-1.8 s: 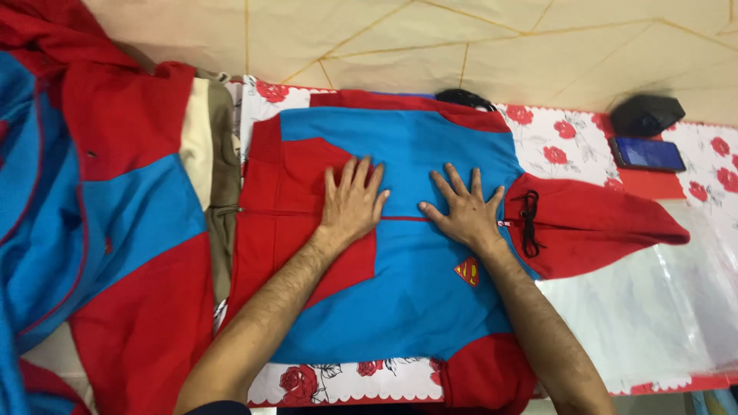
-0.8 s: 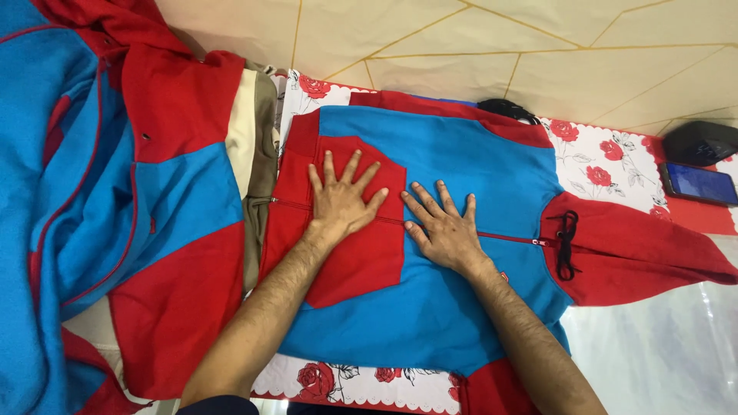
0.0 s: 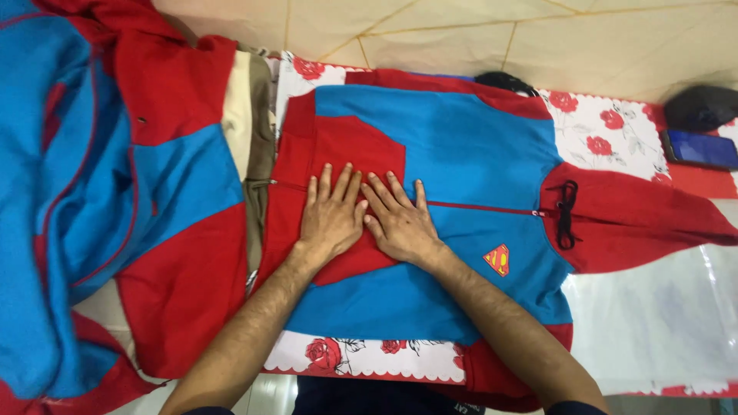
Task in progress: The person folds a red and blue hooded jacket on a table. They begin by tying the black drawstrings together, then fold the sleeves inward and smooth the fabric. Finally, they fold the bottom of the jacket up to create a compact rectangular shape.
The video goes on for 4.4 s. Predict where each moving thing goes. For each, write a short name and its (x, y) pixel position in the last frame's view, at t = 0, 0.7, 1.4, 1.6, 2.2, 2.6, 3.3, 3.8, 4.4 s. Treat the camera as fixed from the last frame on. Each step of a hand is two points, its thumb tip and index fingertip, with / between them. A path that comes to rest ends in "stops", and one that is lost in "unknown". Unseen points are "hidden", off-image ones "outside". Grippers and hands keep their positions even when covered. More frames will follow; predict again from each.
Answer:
left hand: (364, 205)/(359, 174) (384, 243)/(385, 216) (369, 230)/(374, 208) (356, 236)/(363, 207) (361, 228)/(365, 196) (376, 191)/(376, 162) (413, 211)/(414, 179) (408, 216)/(414, 184) (369, 243)/(374, 211)
right hand: (366, 218)/(363, 187) (386, 291)/(392, 279) (324, 333)/(330, 319) (311, 314)/(315, 311) (317, 330)/(322, 317) (337, 320)/(334, 328) (378, 313)/(378, 315) (341, 344)/(348, 338) (334, 346)/(341, 343)

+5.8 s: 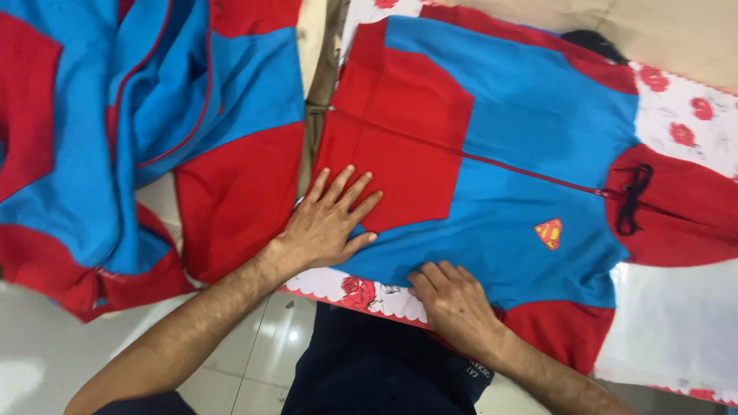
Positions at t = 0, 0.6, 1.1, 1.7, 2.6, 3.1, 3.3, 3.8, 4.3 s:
left hand: (376, 238)/(381, 192) (468, 213)/(480, 176) (493, 212)/(507, 178) (528, 219)/(544, 190) (528, 221)/(544, 192) (529, 223)/(545, 191) (529, 222)/(545, 189) (558, 252)/(575, 217) (564, 252)/(582, 220)
right hand: (411, 288)/(413, 280) (423, 292)/(414, 290) (448, 291)/(444, 290) (476, 292)/(482, 292) (509, 309)/(513, 315) (509, 312)/(511, 312) (512, 318)/(511, 311) (535, 288)/(552, 261) (528, 291)/(562, 257)

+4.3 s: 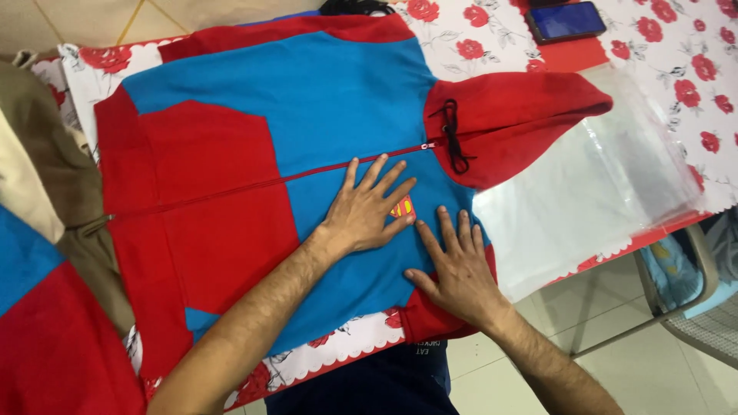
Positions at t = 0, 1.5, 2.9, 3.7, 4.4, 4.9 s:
left hand: (413, 220)/(416, 180) (453, 199)/(461, 168) (455, 207)/(457, 182) (456, 208)/(462, 182) stops
right hand: (404, 273)/(417, 223) (480, 195)/(480, 196) (474, 181)/(477, 186) (472, 181)/(476, 184) (478, 179)/(480, 186) (480, 185)/(480, 188)

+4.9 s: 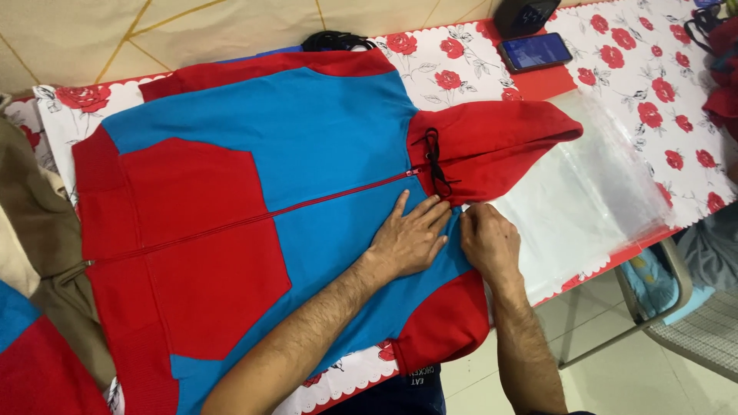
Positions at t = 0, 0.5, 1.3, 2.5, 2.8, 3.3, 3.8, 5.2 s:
left hand: (446, 238)/(452, 210) (445, 238)/(453, 210) (448, 241)/(453, 207) (455, 245)/(467, 210) (428, 246)/(432, 211) (411, 269)/(416, 231) (390, 329)/(391, 265) (378, 342)/(365, 270)
right hand: (467, 214)/(467, 217) (470, 218)/(474, 224) (472, 254)/(472, 260) (472, 255)/(480, 248) (436, 240)/(442, 212) (414, 254)/(425, 213) (409, 263)/(424, 220) (369, 339)/(360, 290)

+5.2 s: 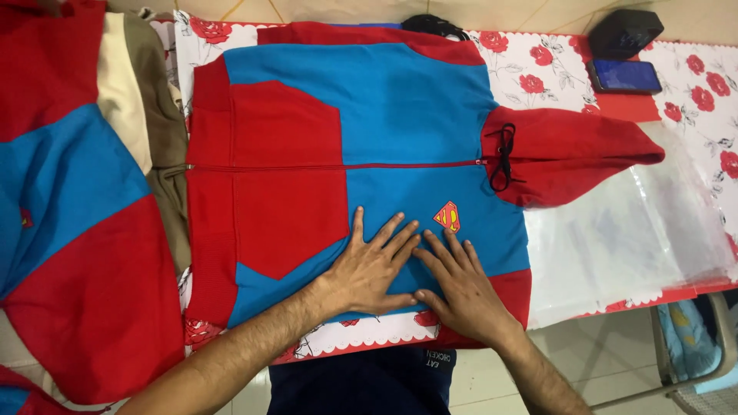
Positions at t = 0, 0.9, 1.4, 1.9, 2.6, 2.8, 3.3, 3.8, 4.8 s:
left hand: (421, 301)/(422, 234) (383, 310)/(369, 236) (324, 307)/(314, 247) (304, 313)/(272, 244) (297, 291)/(252, 235) (291, 263)/(259, 220) (312, 226)/(297, 186) (323, 221)/(301, 181) (382, 223)/(380, 187)
right hand: (414, 294)/(414, 250) (382, 304)/(378, 240) (383, 305)/(379, 239) (323, 310)/(308, 244) (333, 310)/(313, 279) (329, 313)/(308, 281) (308, 253)/(310, 201) (353, 236)/(359, 189) (422, 219)/(430, 182)

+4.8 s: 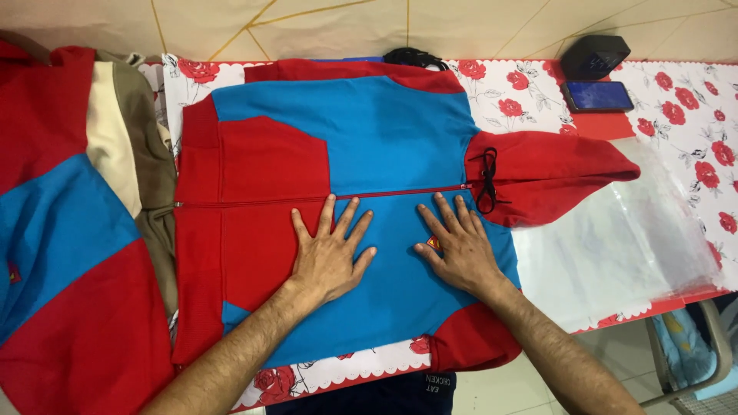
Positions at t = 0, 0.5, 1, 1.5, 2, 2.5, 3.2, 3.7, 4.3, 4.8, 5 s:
left hand: (373, 251)/(370, 215) (383, 245)/(377, 209) (406, 214)/(406, 179) (366, 211)/(359, 178) (322, 208)/(312, 174) (286, 205)/(269, 172) (276, 158)/(259, 130) (282, 164)/(266, 127) (287, 156)/(267, 127) (323, 151)/(310, 119) (357, 154)/(357, 124)
right hand: (413, 245)/(419, 208) (424, 228)/(437, 197) (407, 201)/(416, 170) (402, 201)/(414, 170) (316, 206)/(318, 171) (302, 214)/(306, 176) (258, 166)/(265, 141) (261, 162)/(271, 132) (319, 150)/(325, 125) (343, 134)/(346, 116) (351, 141)/(356, 119)

